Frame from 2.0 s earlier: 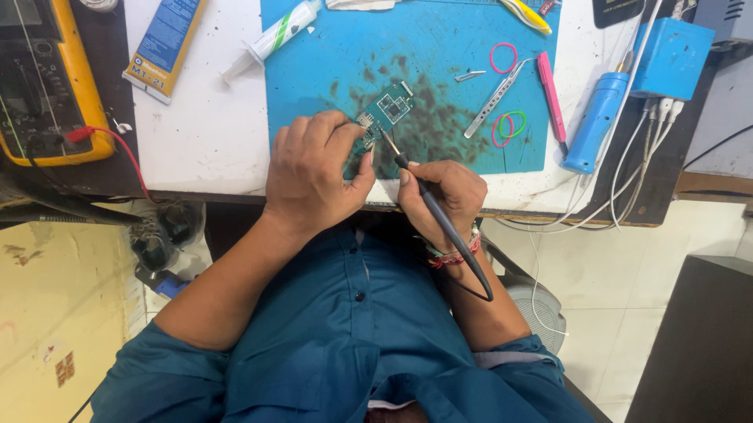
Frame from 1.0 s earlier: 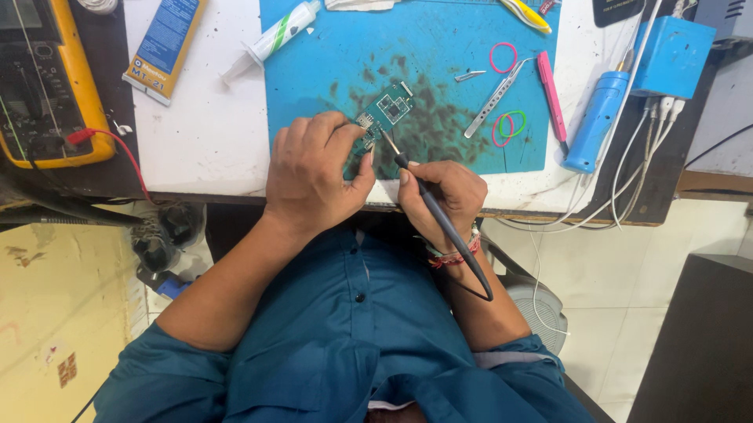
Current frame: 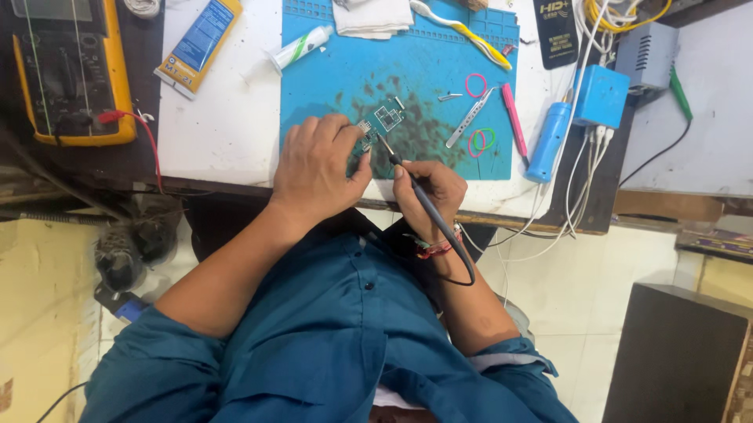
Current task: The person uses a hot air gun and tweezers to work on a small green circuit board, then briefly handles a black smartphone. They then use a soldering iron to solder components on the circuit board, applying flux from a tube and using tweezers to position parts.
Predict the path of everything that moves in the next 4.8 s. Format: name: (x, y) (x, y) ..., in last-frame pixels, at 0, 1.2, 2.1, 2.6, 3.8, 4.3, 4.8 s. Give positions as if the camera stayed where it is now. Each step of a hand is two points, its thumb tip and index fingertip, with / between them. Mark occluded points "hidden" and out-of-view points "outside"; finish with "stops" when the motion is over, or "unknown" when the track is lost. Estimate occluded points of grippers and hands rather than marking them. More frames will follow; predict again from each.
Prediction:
left hand: (366, 158)/(359, 135) (366, 152)/(370, 114) (366, 167)/(369, 145) stops
right hand: (400, 166)/(407, 165) (411, 164)/(422, 153) (393, 174)/(402, 167) stops

